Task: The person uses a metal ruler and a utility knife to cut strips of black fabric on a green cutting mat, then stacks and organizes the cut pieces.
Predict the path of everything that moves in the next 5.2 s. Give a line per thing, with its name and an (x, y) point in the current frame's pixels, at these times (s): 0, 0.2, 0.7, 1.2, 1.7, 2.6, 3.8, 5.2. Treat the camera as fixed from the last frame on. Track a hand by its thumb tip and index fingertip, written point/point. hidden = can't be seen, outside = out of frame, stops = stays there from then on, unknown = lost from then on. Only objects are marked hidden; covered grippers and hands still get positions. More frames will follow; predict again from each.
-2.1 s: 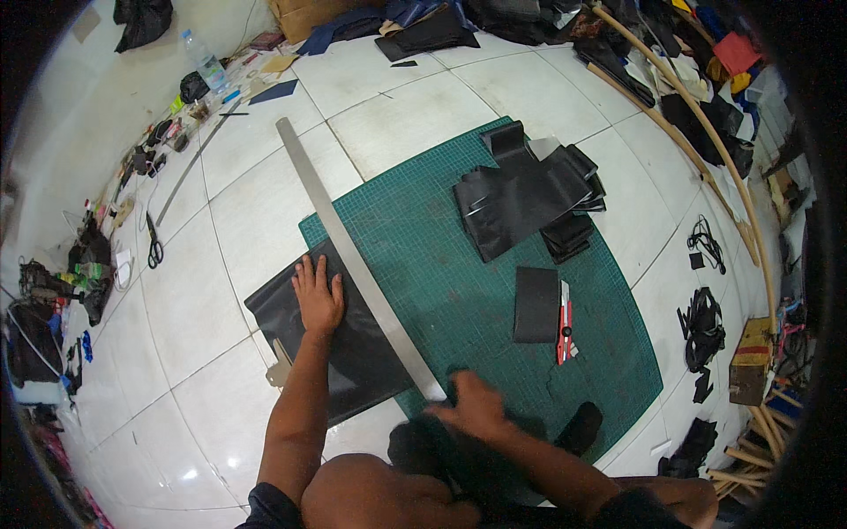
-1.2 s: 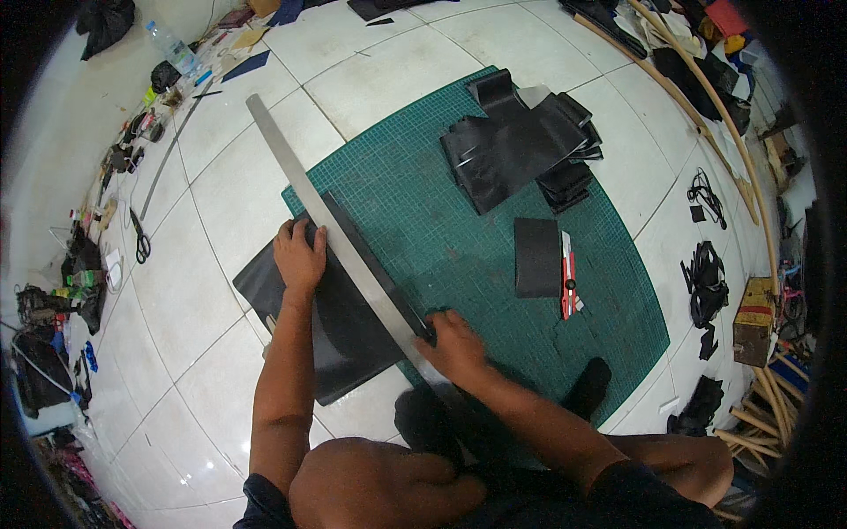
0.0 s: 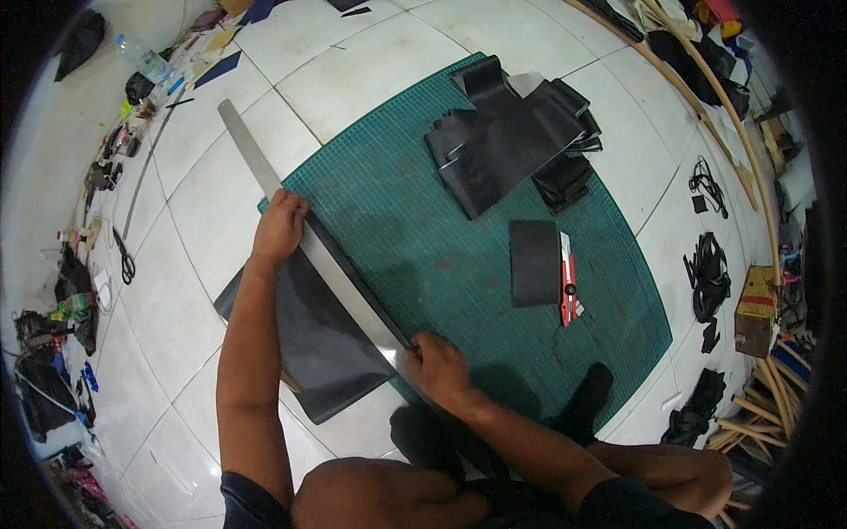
long metal ruler: (332, 275) (333, 274) (391, 241) (389, 230) (389, 230) (349, 228) (371, 259) (367, 249)
large metal clip: (287, 381) (299, 368) (334, 329) (323, 325) stops
small black rectangular template: (535, 263) (535, 263) (535, 263) (535, 263) (535, 263) (535, 263) (533, 262) (422, 264)
folded black fabric sheet: (315, 317) (321, 317) (370, 269) stops
left hand: (300, 210)/(303, 207) (303, 206)/(302, 204) (364, 148)/(359, 149) (315, 224)/(295, 200) (322, 227)/(299, 198) (343, 259)/(316, 209) (360, 265)/(321, 199) (362, 266)/(321, 197)
right hand: (410, 353)/(418, 344) (417, 349)/(425, 346) (474, 301)/(481, 298) (473, 296)/(482, 293) (476, 304)/(494, 284) (449, 384)/(463, 360) (542, 265)/(572, 260) (431, 234)/(438, 220)

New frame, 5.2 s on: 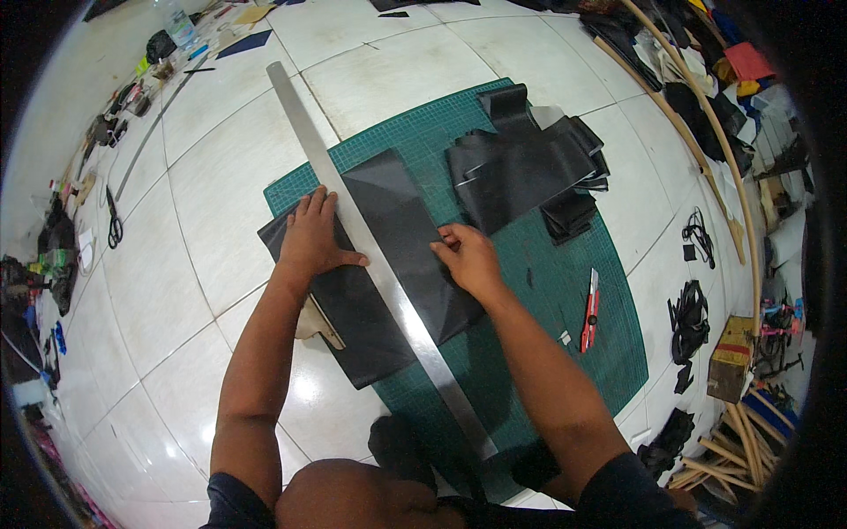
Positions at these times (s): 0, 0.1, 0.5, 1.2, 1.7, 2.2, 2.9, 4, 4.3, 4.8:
red utility knife: (590, 312) (590, 312) (590, 312) (590, 312) (590, 312) (590, 312) (595, 303) (361, 202) (357, 199) (370, 223)
small black rectangular template: (421, 275) (420, 276) (420, 273) (418, 269) (418, 265) (418, 264) (530, 308) stops
right hand: (436, 247)/(444, 234) (434, 247)/(442, 233) (433, 246)/(442, 231) (434, 246)/(444, 232) (431, 247)/(440, 233) (430, 246)/(441, 235) (574, 305)/(581, 302) (361, 219)/(375, 210) (356, 220)/(371, 209) (375, 243)/(382, 236)

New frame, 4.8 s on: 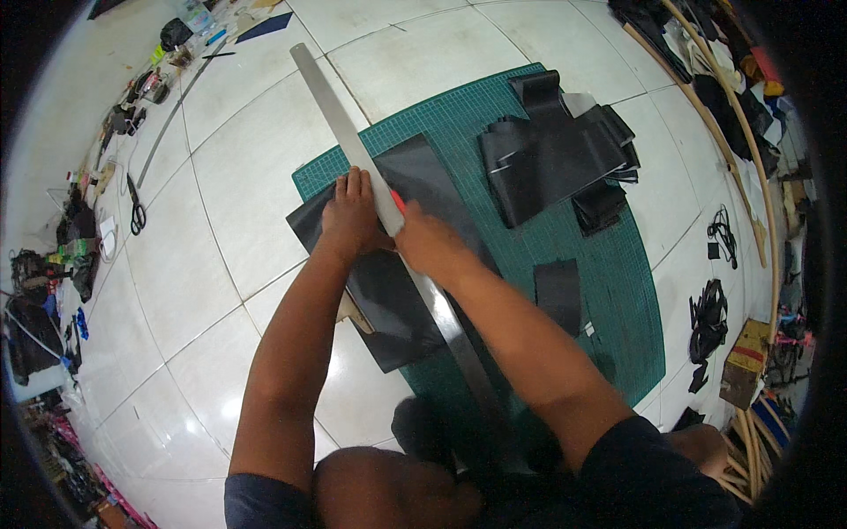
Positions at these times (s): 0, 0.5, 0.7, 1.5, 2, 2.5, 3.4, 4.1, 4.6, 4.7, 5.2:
long metal ruler: (393, 226) (393, 226) (393, 226) (393, 226) (393, 226) (393, 226) (375, 210) (370, 214) (367, 220) (366, 221) (383, 241)
red utility knife: (402, 209) (491, 369) (502, 365) (614, 337) stops
large metal clip: (351, 312) (351, 312) (351, 312) (351, 312) (351, 312) (351, 312) (346, 306) (372, 285) stops
folded black fabric sheet: (384, 268) (384, 268) (384, 268) (384, 268) (384, 268) (384, 268) (362, 272) (404, 243) stops
black fabric strip with pale edge: hidden (445, 227) (445, 227) (535, 204) (586, 137) (556, 160) stops
left hand: (388, 242)/(360, 172) (388, 250)/(357, 168) (390, 237)/(356, 166) (512, 132)/(514, 116) (514, 129)/(508, 131) (497, 180)/(473, 172) (327, 300)/(319, 295) (357, 279)/(349, 272) (351, 266)/(331, 252) (351, 245)/(323, 218) (379, 250)/(347, 183)
right hand: (406, 228)/(413, 221) (485, 387)/(498, 379) (504, 380)/(516, 371) (602, 343)/(612, 347) (601, 343)/(611, 346) (603, 340)/(614, 341) (464, 385)/(482, 362) (461, 392)/(480, 367) (457, 390)/(474, 371) (458, 389)/(474, 371) (556, 299)/(581, 298)

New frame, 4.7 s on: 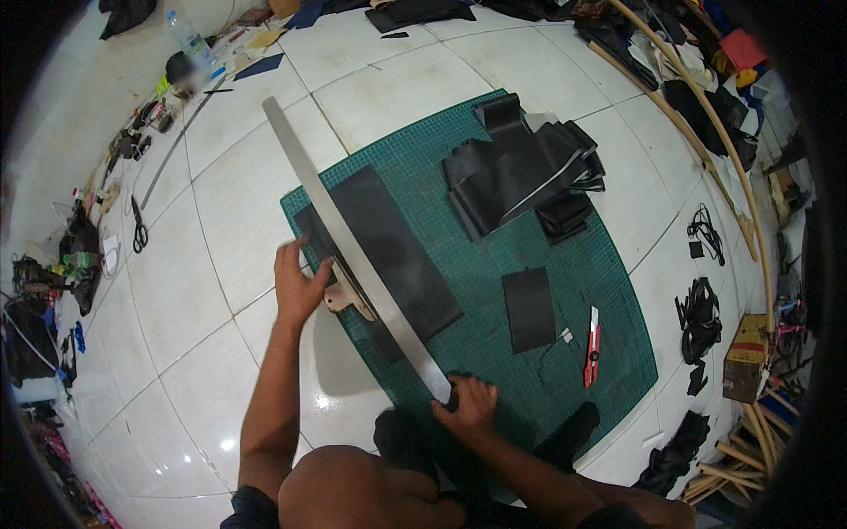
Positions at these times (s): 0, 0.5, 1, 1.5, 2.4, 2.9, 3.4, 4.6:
long metal ruler: (349, 249) (365, 269) stops
small black rectangular template: (528, 309) (528, 310) (421, 246) (404, 276) (400, 274) (397, 272) (397, 269) (458, 290)
left hand: (331, 264)/(306, 240) (358, 269)/(329, 209) (357, 270)/(333, 206) (352, 275)/(334, 209) (350, 275)/(332, 206) stops
right hand: (438, 402)/(453, 383) (532, 310)/(558, 308) (445, 243)/(456, 228) (411, 249)/(422, 237) (405, 249)/(417, 232) (406, 250)/(422, 236) (407, 248)/(420, 232) (479, 278)/(482, 270)

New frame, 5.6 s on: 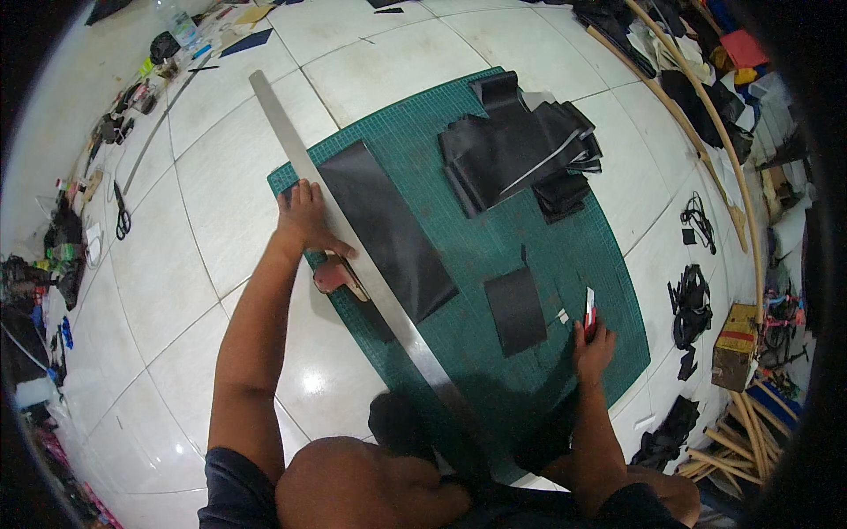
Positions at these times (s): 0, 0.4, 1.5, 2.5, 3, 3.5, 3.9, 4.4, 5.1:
long metal ruler: (356, 253) (356, 253) (356, 253) (334, 227) (328, 198) (606, 156) (620, 216) (602, 240) (627, 241)
red utility knife: (590, 321) (544, 245) (332, 199) (434, 367) (425, 282) (710, 276) (644, 303) (628, 321) (635, 328)
large metal clip: (337, 275) (337, 275) (337, 275) (337, 273) (289, 301) (233, 255) (480, 148) (648, 236) (618, 247)
folded black fabric sheet: (373, 246) (373, 246) (373, 246) (326, 254) (300, 281) (256, 250) (429, 165) (598, 233) (647, 296)
left hand: (345, 261)/(312, 185) (343, 266)/(307, 187) (348, 261)/(313, 185) (332, 261)/(300, 250) (276, 294)/(270, 294) (218, 263)/(203, 239) (439, 143)/(408, 84) (634, 221)/(620, 193) (608, 241)/(587, 213)
right hand: (584, 325)/(601, 325) (535, 255)/(543, 255) (348, 221)/(353, 211) (427, 391)/(448, 373) (413, 337)/(436, 300) (690, 308)/(712, 292) (625, 318)/(636, 317) (617, 328)/(625, 334) (698, 303)/(688, 301)

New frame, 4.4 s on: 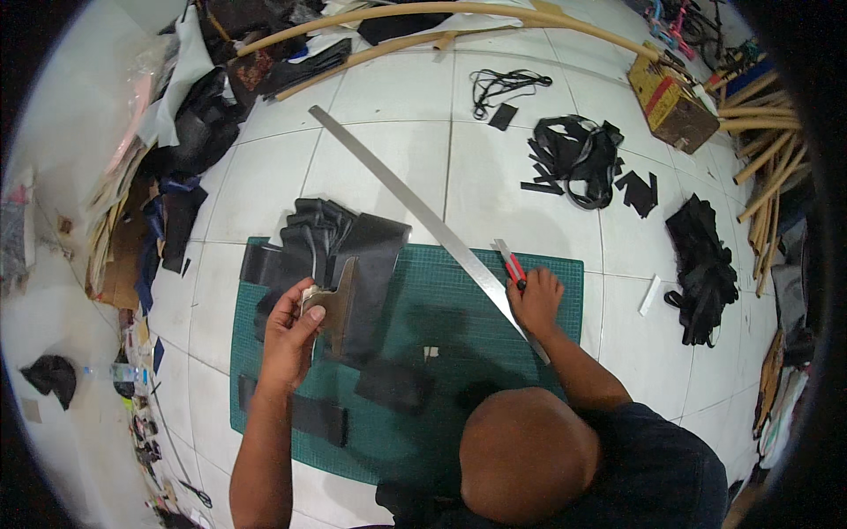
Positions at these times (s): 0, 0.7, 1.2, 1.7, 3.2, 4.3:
large metal clip: (332, 307) (352, 315) (423, 319) (444, 285) (441, 259) (441, 259)
small black rectangular template: (394, 386) (394, 386) (394, 386) (394, 386) (413, 338) (395, 318)
folded black fabric sheet: (369, 288) (507, 230) (555, 170) stops
left hand: (317, 309)/(312, 284) (338, 324)/(328, 308) (413, 335)/(403, 321) (359, 355)/(346, 348) (287, 429)/(268, 431) (249, 435)/(249, 429)
right hand: (509, 285)/(527, 277) (536, 189)/(529, 198) (453, 317)/(450, 299) (441, 294)/(446, 292) (440, 330)/(450, 321) (321, 418)/(298, 389)

